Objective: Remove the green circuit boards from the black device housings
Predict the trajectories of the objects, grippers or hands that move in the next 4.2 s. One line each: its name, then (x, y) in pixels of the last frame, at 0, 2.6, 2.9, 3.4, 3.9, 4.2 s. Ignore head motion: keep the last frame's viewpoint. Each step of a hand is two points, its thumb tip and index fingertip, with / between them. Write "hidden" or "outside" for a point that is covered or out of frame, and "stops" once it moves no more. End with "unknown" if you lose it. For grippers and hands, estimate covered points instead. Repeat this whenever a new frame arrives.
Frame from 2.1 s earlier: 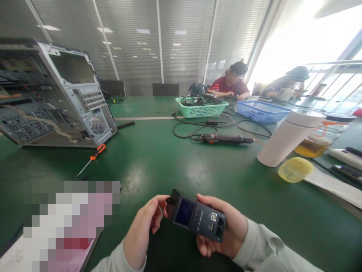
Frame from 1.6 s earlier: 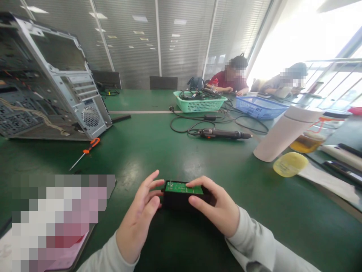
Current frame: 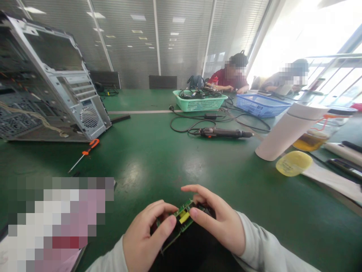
black device housing: (198, 214) hidden (354, 226) stops
green circuit board assembly with display: (178, 221) (168, 199) (168, 208) (174, 214) (174, 208) (176, 211)
left hand: (176, 213)/(181, 215) (153, 191)/(163, 190) (168, 213)/(169, 194) (169, 216)/(175, 204) (168, 214)/(170, 191) (171, 217)/(170, 195)
right hand: (187, 209)/(183, 193) (268, 205)/(272, 172) (186, 230)/(178, 192) (180, 219)/(178, 204) (189, 211)/(184, 208) (185, 218)/(183, 204)

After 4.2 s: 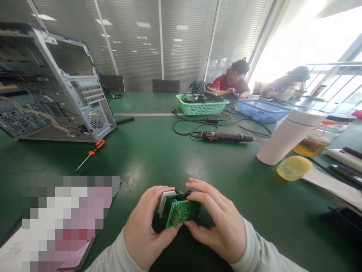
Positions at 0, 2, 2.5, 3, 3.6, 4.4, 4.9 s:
black device housing: (346, 223) (346, 223) (310, 215) (292, 211) (195, 200) (203, 209) (195, 196)
green circuit board assembly with display: (180, 209) hidden hidden (291, 205) (191, 195) (188, 203) (193, 193)
left hand: (175, 215)/(175, 193) (168, 208)/(175, 192) (169, 209)/(175, 193) (171, 208)/(176, 192) (176, 207)/(173, 188) unknown

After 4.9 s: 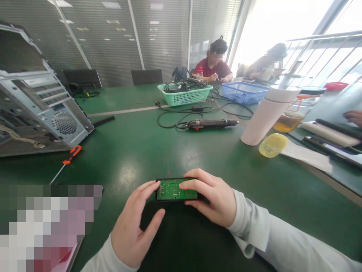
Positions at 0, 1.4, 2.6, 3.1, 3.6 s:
black device housing: (178, 192) (191, 213) (193, 184) (237, 189) (319, 199)
green circuit board assembly with display: (176, 190) (172, 218) (141, 186) (150, 199) (156, 202)
left hand: (157, 207)/(157, 184) (170, 227)/(171, 219) (136, 187)/(148, 192) (139, 192)/(147, 200) (146, 195)/(150, 202)
right hand: (188, 199)/(181, 187) (180, 222)/(181, 209) (196, 170)/(185, 198) unknown

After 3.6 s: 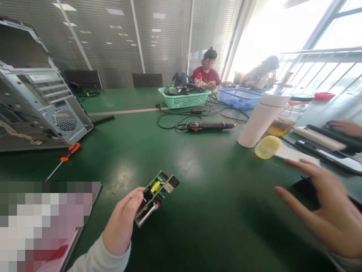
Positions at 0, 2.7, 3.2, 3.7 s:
black device housing: (308, 190) (308, 190) (292, 188) (281, 186)
green circuit board assembly with display: (156, 197) hidden hidden (281, 180)
left hand: (147, 189)/(150, 198) (158, 204)/(161, 190) stops

